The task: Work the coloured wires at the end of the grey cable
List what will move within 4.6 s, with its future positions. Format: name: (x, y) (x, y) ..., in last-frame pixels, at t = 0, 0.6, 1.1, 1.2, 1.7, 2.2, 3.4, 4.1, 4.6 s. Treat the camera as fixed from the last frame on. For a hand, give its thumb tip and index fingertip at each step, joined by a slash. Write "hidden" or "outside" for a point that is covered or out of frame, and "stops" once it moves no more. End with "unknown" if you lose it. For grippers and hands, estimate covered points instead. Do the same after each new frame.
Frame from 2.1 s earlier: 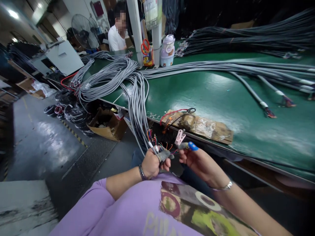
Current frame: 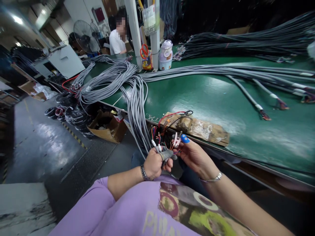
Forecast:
bunch of grey cables with coloured wire ends: (158, 147) (158, 146) (159, 146) (158, 147) (165, 155) (160, 152) (157, 146) stops
left hand: (173, 150)/(171, 156) (174, 149)/(171, 156) (176, 149)/(172, 157) (175, 150)/(172, 157) (181, 165)/(173, 174) (176, 156)/(172, 164) (173, 150)/(170, 156) (176, 152)/(173, 159) (175, 150)/(173, 155)
right hand: (182, 135)/(176, 139) (183, 135)/(177, 143) (185, 132)/(176, 139) (185, 134)/(175, 142) (172, 156)/(172, 160) (173, 154)/(175, 158) (186, 134)/(176, 140) (186, 131)/(177, 140) (184, 132)/(174, 138)

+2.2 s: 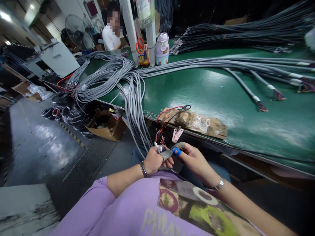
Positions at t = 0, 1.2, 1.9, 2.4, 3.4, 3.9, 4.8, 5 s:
bunch of grey cables with coloured wire ends: (159, 147) (156, 142) (158, 143) (157, 143) (154, 144) (157, 145) (158, 150) (165, 151)
left hand: (175, 151)/(171, 159) (172, 145)/(170, 151) (175, 148)/(172, 154) (174, 145)/(172, 151) (170, 145)/(169, 152) (173, 144)/(173, 152) (173, 151)/(171, 160) (183, 159)/(176, 169)
right hand: (172, 149)/(175, 153) (184, 128)/(175, 136) (185, 126)/(176, 136) (183, 127)/(172, 134) (180, 130)/(176, 134) (185, 127)/(175, 133) (176, 147)/(178, 152) (173, 150)/(177, 154)

